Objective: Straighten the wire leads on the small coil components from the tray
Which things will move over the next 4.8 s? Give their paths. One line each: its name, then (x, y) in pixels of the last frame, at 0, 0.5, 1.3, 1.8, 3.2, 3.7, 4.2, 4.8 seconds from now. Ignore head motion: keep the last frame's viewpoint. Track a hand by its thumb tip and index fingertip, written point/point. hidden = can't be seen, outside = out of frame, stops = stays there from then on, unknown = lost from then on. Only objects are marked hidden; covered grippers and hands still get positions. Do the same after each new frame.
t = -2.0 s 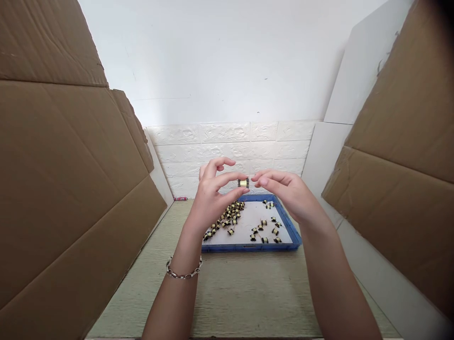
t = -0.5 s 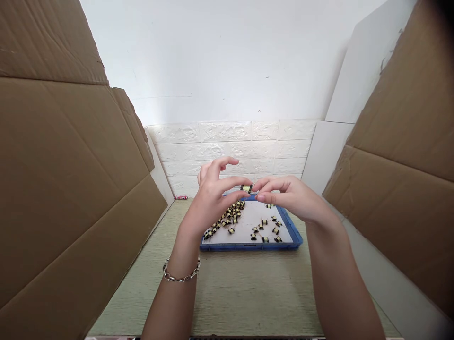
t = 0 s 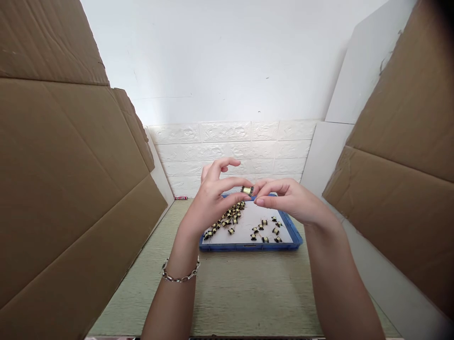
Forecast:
small black and yellow coil with wire leads: (248, 191) (251, 195) (251, 191) (252, 192) (251, 190) (254, 192) (262, 195) (261, 205)
left hand: (248, 195)/(250, 190) (253, 201)/(257, 194) (254, 197)/(256, 189) (255, 199)/(258, 191) (255, 197)/(256, 188) (257, 196)/(260, 190) (262, 195)/(266, 192) (264, 206)/(267, 205)
right hand: (255, 203)/(258, 209) (255, 206)/(261, 214) (259, 203)/(270, 212) (262, 202)/(277, 211) (260, 199)/(260, 204) (262, 199)/(264, 203) (267, 192)/(271, 200) (268, 199)/(271, 209)

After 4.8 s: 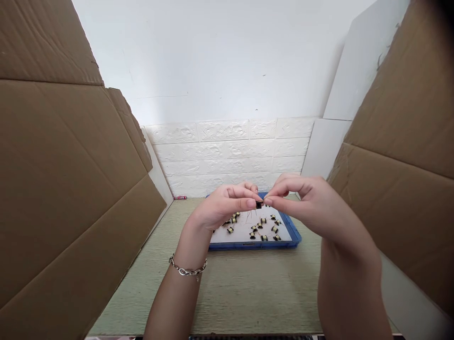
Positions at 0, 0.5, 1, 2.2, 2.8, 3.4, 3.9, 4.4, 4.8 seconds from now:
small black and yellow coil with wire leads: (258, 204) (258, 209) (259, 212) (268, 229) (277, 255) (254, 189) (245, 175) (248, 177) (253, 188)
left hand: (261, 204)/(264, 204) (259, 211)/(263, 208) (258, 215)/(263, 211) (262, 224)/(273, 227) (273, 253)/(281, 258) (258, 192)/(256, 188) (244, 179)/(247, 175) (246, 180)/(248, 178) (255, 189)/(252, 185)
right hand: (265, 198)/(268, 207) (266, 204)/(271, 214) (267, 205)/(272, 215) (267, 216)/(269, 225) (272, 234)/(271, 237) (267, 177)/(262, 181) (252, 180)/(253, 192) (249, 183)/(254, 193) (259, 194)/(265, 202)

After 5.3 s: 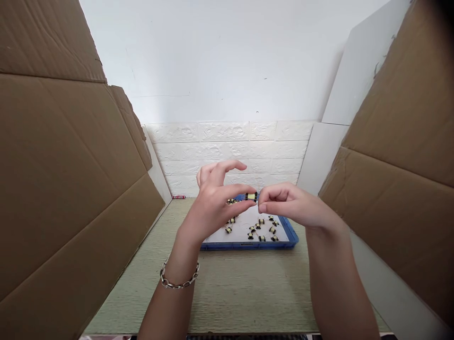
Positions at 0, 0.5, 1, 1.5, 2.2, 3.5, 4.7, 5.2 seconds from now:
small black and yellow coil with wire leads: (251, 196) (252, 200) (255, 198) (254, 195) (251, 183) stops
left hand: (253, 201)/(253, 195) (252, 204)/(255, 200) (257, 203)/(257, 196) (257, 200)/(257, 194) (248, 179)/(251, 184) (249, 181)/(250, 192) (251, 180)/(263, 181) (251, 180)/(259, 184)
right hand: (257, 206)/(266, 216) (259, 212)/(266, 219) (259, 207)/(270, 217) (260, 206)/(273, 220) (262, 188)/(253, 184) (264, 187)/(253, 184) (270, 187)/(253, 186) (263, 186)/(253, 183)

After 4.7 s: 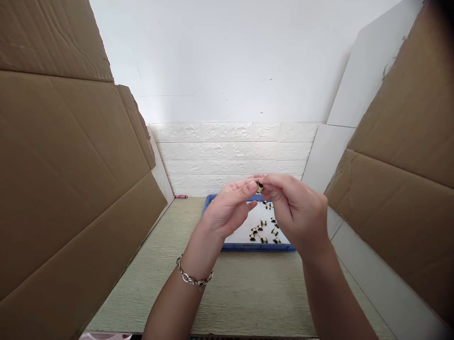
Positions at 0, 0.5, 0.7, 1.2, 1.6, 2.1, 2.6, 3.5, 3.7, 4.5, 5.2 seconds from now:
small black and yellow coil with wire leads: (259, 187) (259, 187) (256, 181) (252, 179) (250, 178) (251, 181) (250, 184) (261, 191) (262, 191) (260, 198) (266, 193)
left hand: (257, 181)/(269, 182) (257, 181)/(265, 185) (261, 185)/(259, 177) (255, 182)/(252, 175) (255, 182)/(252, 174) (255, 184)/(253, 176) (252, 187)/(254, 182) (260, 189)/(266, 189) (259, 189)/(266, 191) (255, 193)/(263, 195) (264, 186)/(267, 193)
right hand: (276, 189)/(259, 187) (269, 187)/(259, 184) (276, 176)/(264, 181) (264, 183)/(258, 184) (263, 182)/(256, 183) (261, 185)/(258, 190) (258, 188)/(255, 194) (268, 187)/(268, 192) (269, 186)/(268, 191) (285, 177)/(275, 176) (275, 182)/(271, 191)

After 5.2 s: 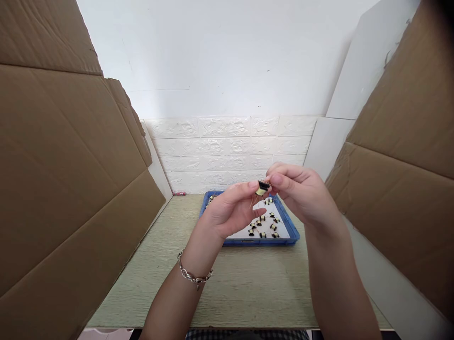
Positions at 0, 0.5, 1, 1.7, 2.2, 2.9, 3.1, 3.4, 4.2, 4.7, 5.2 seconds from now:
small black and yellow coil with wire leads: (262, 188) (263, 188) (258, 183) (265, 185) (265, 185) (247, 173) (251, 176) (256, 183) (228, 163) (243, 167) (244, 166)
left hand: (260, 181)/(263, 187) (259, 180)/(263, 186) (253, 175)/(257, 183) (260, 183)/(266, 185) (261, 183)/(271, 182) (250, 174)/(249, 169) (253, 177)/(253, 172) (255, 185)/(258, 180) (225, 158)/(232, 163) (245, 169)/(242, 162) (247, 170)/(246, 164)
right hand: (271, 176)/(267, 186) (270, 178)/(267, 187) (266, 174)/(266, 183) (271, 177)/(269, 182) (271, 177)/(269, 181) (262, 166)/(258, 168) (256, 170)/(252, 171) (259, 168)/(258, 175) (246, 173)/(242, 167) (250, 170)/(248, 186) (249, 166)/(248, 182)

